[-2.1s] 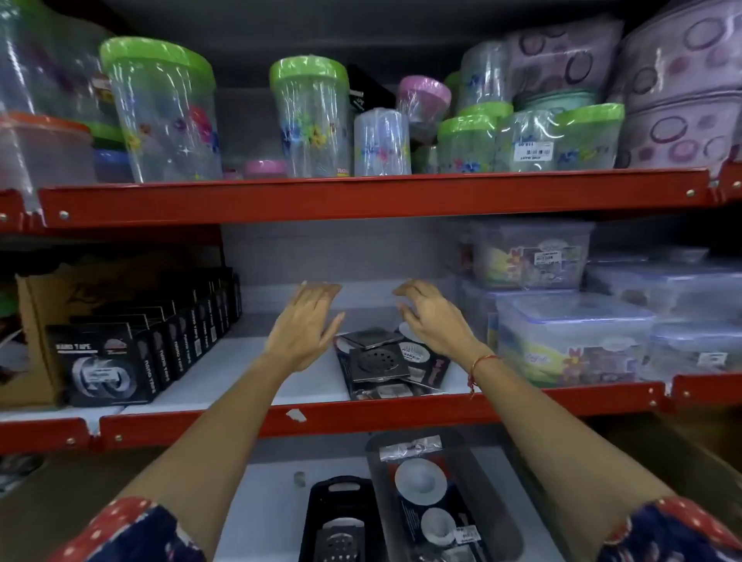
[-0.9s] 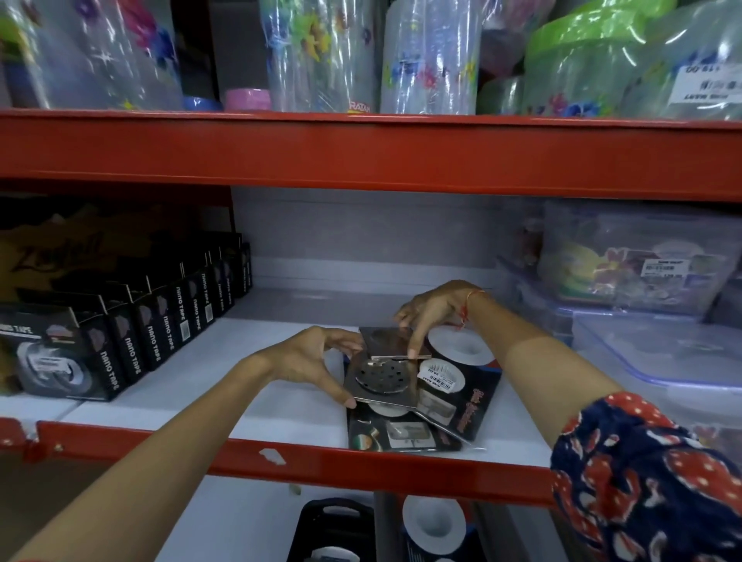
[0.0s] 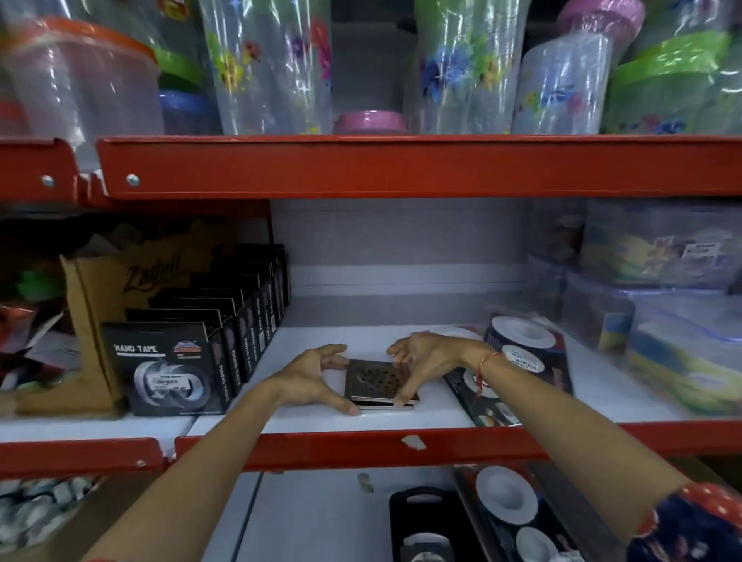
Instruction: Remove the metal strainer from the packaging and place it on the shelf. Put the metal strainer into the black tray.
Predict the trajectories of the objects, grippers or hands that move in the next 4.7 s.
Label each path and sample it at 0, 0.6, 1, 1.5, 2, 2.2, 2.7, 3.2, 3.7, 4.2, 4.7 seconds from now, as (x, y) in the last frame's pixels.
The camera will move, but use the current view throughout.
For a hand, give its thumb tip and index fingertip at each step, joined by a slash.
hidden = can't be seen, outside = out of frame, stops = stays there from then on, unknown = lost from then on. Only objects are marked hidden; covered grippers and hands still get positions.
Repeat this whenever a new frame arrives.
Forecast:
square metal drain strainer: (379, 381) (379, 388) (418, 387) (418, 387) (418, 387) (418, 387) (418, 387) (418, 387) (392, 389) (402, 385) (469, 526)
packaged white sink strainer set: (527, 353) (527, 353) (520, 359) (528, 352) (490, 363) (494, 362) (516, 353) stops
left hand: (358, 420)/(347, 352) (381, 380)/(358, 335) (451, 331)/(455, 332) (496, 340)/(488, 337) (464, 367)/(443, 358) (464, 366)/(451, 356) (487, 355)/(474, 352) (383, 362)/(373, 353) (348, 406)/(342, 381) (339, 406)/(339, 380) (339, 410)/(332, 391)
right hand: (392, 402)/(389, 353) (395, 376)/(402, 333) (546, 340)/(559, 348) (568, 355)/(574, 344) (521, 350)/(520, 343) (529, 354)/(529, 352) (554, 351)/(553, 351) (461, 357)/(454, 342) (387, 404)/(380, 355) (400, 409)/(391, 346) outside/(432, 458)

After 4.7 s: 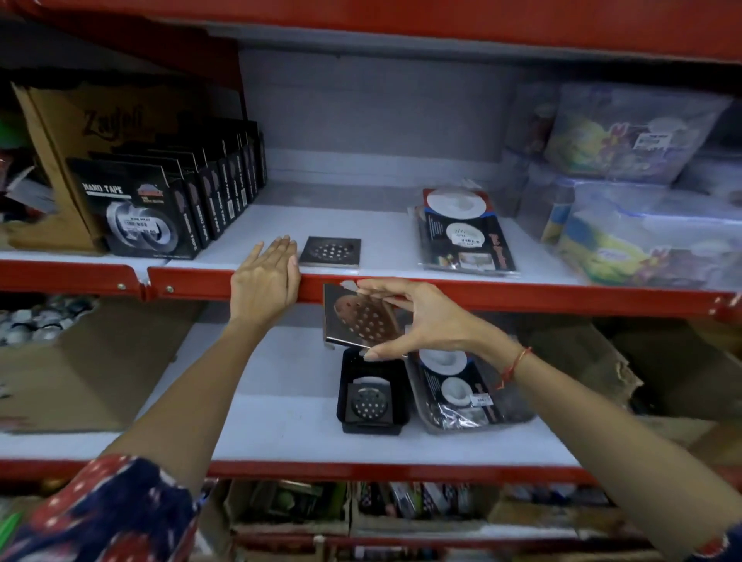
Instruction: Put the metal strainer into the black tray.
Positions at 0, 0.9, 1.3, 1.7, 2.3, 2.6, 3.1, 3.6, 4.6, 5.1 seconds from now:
square metal drain strainer: (332, 250) (332, 250) (332, 250) (332, 250) (328, 249) (332, 250) (353, 279) (362, 359) (364, 391) (369, 390)
square metal drain strainer: (363, 317) (366, 391) (366, 394) (369, 397) (369, 397) (369, 397) (369, 397) (369, 397) hidden hidden
left hand: (288, 257)/(286, 246) (288, 263)/(296, 234) (288, 262)/(294, 234) (286, 262)/(294, 243) (286, 259)/(290, 235) (286, 261)/(288, 233) (287, 264)/(287, 242) (290, 264)/(286, 244) (292, 269)/(285, 233) (293, 262)/(291, 251)
right hand: (367, 357)/(357, 290) (368, 418)/(367, 366) (367, 416)/(361, 361) (341, 354)/(336, 328) (325, 261)/(324, 228) (327, 266)/(333, 221) (352, 305)/(346, 248) (359, 386)/(355, 335) (362, 408)/(361, 357) (361, 352)/(356, 321)

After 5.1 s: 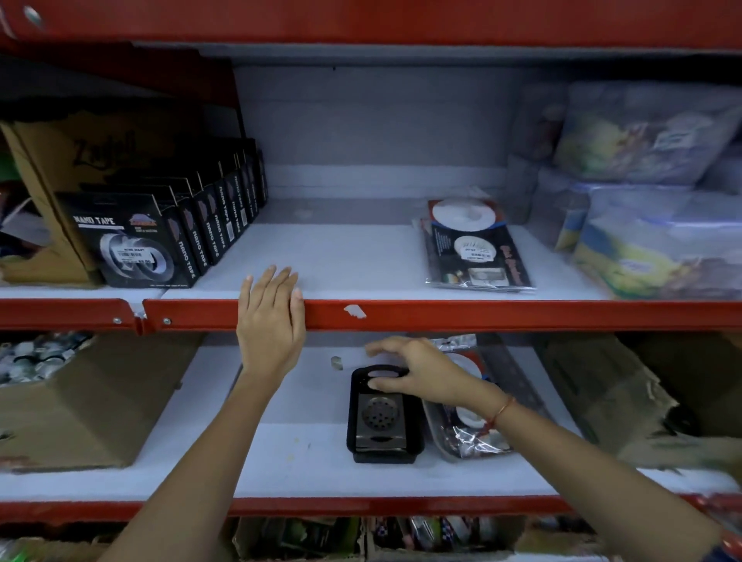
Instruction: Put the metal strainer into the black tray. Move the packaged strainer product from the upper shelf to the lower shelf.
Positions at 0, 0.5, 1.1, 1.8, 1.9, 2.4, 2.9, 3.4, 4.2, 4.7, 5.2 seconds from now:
packaged white sink strainer set: (473, 245) (473, 245) (466, 249) (486, 310) (491, 343) (497, 441) (478, 416) (471, 422) (465, 407) stops
left hand: (293, 287)/(291, 275) (388, 225)/(387, 229) (437, 231)/(431, 232) (451, 294)/(446, 288) (458, 332)/(450, 322) (473, 453)/(465, 446) (460, 412)/(451, 400) (452, 412)/(446, 406) (472, 352)/(475, 349) (440, 244)/(439, 243) (429, 246)/(420, 242)
right hand: (369, 381)/(363, 346) (446, 238)/(442, 225) (508, 234)/(503, 226) (553, 297)/(540, 278) (565, 331)/(553, 310) (573, 447)/(564, 428) (531, 408)/(521, 394) (522, 407)/(517, 399) (527, 360)/(515, 345) (523, 244)/(517, 243) (518, 243)/(516, 241)

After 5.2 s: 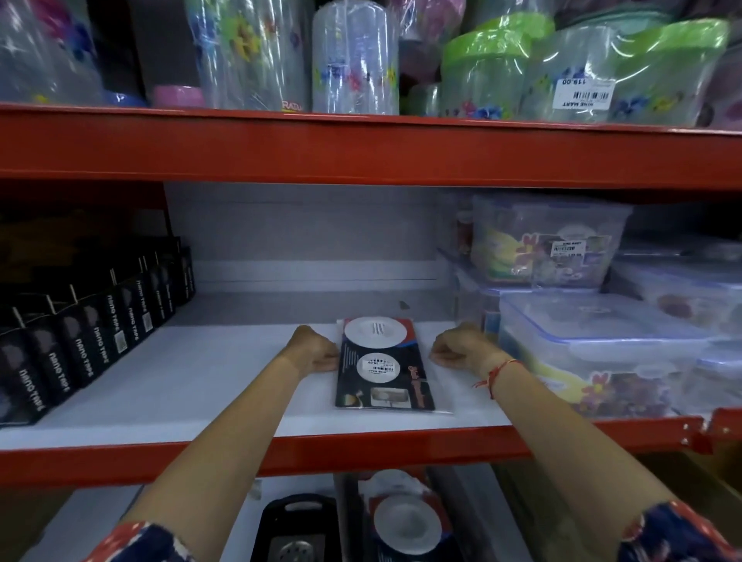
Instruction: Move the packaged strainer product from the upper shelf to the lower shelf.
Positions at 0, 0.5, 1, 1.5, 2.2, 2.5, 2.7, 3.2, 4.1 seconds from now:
square metal drain strainer: (296, 550) (296, 550) (296, 550) (296, 550) (296, 550) (296, 550) (296, 550) outside outside
packaged white sink strainer set: (379, 364) (383, 358) (423, 530) outside (419, 547) (421, 550) (419, 549) stops
left hand: (340, 355)/(333, 350) (340, 352)/(336, 347) (344, 543)/(349, 507) outside (348, 489)/(368, 525) (362, 496)/(372, 531) (350, 505)/(351, 522) outside/(293, 531) (298, 558)/(301, 535)
right hand: (438, 348)/(438, 343) (441, 346)/(444, 340) (495, 493)/(490, 481) outside (471, 506)/(464, 505) (463, 496)/(459, 513) (450, 489)/(454, 515) outside/(309, 547) outside/(303, 545)

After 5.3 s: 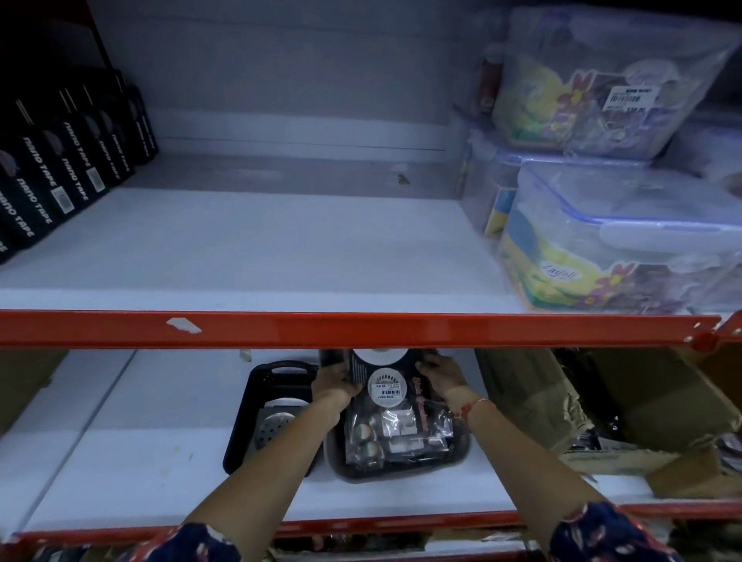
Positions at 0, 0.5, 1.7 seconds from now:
small black plastic tray: (274, 418) (275, 417) (273, 467)
grey translucent plastic tray: (395, 415) (393, 407) (395, 476)
left hand: (361, 390)/(351, 370) (315, 415)/(317, 391) (295, 532)/(299, 505)
right hand: (417, 366)/(415, 363) (395, 400)/(399, 374) (353, 538)/(362, 518)

